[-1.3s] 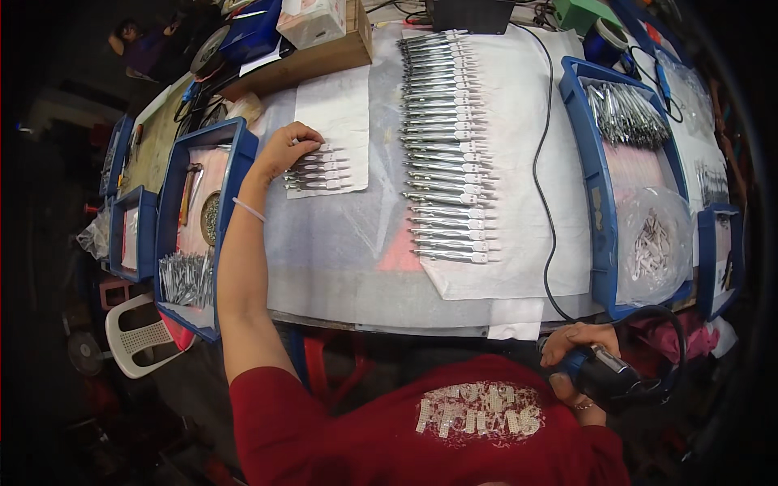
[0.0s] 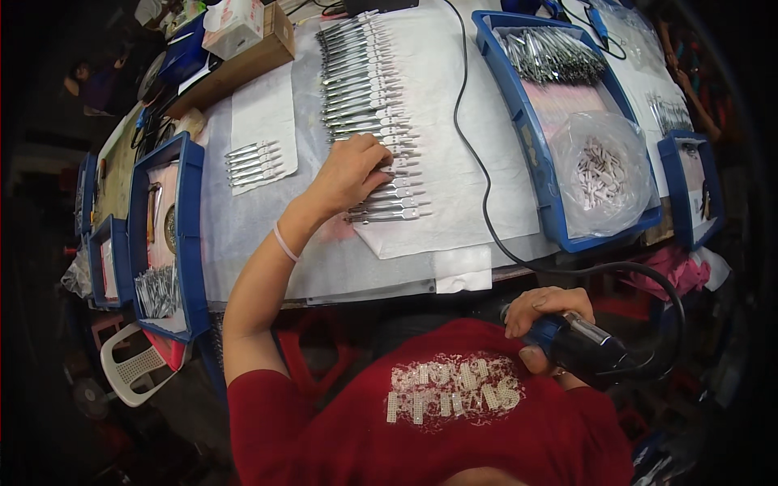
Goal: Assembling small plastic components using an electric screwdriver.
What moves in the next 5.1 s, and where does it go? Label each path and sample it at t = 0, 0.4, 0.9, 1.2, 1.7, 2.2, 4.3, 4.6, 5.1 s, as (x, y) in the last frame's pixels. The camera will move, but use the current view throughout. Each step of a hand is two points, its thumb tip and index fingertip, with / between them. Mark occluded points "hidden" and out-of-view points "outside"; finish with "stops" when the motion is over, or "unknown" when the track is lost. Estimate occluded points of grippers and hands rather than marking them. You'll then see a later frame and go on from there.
blue and black electric screwdriver: (569, 343) (589, 331) (555, 307) (517, 307) (540, 300) (502, 327) (481, 324) stops
metal drawing compass with pale plastic head: (371, 168) (371, 169) (459, 312) (460, 305) (463, 299) stops
left hand: (387, 177)/(387, 164) (374, 176)/(372, 159) (463, 320)/(469, 314) (454, 292)/(481, 308) (461, 292)/(480, 304) (467, 297)/(483, 301) (470, 300)/(483, 306) stops
right hand: (511, 357)/(539, 306) (544, 349)/(577, 292) (503, 323)/(520, 279) (480, 327)/(487, 288) (491, 324)/(504, 279) (490, 382)/(520, 328) (462, 378)/(478, 319) stops

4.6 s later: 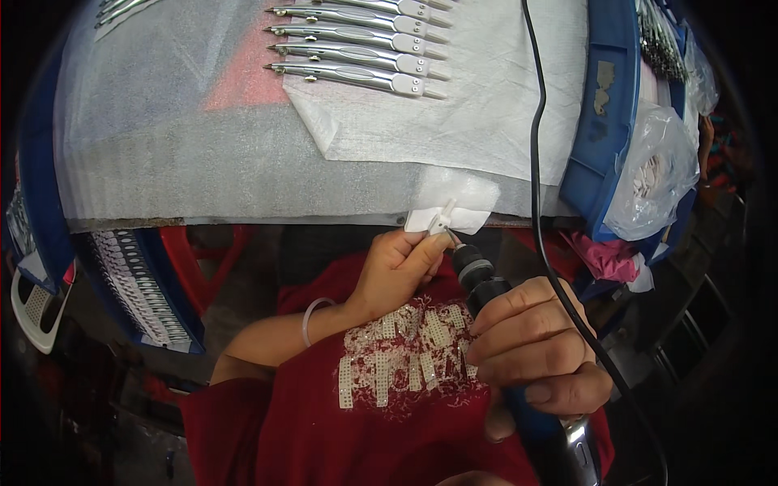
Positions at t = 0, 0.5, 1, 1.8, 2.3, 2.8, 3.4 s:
blue and black electric screwdriver: (525, 371) (533, 371) (531, 380) (542, 386) (537, 375) (607, 369) (601, 363)
metal drawing compass with pale plastic head: (433, 236) (434, 238) (436, 237) (439, 238) (436, 237) (435, 226) (149, 22)
left hand: (442, 239)/(456, 248) (444, 241)/(455, 250) (445, 241)/(458, 250) (446, 239)/(459, 251) (442, 237)/(453, 251) (443, 228)/(462, 235) (153, 41)/(168, 6)
right hand: (473, 435)/(539, 390) (480, 434)/(545, 386) (480, 442)/(551, 401) (497, 444)/(567, 401) (486, 439)/(553, 387) (579, 426)/(654, 361) (563, 390)/(631, 342)

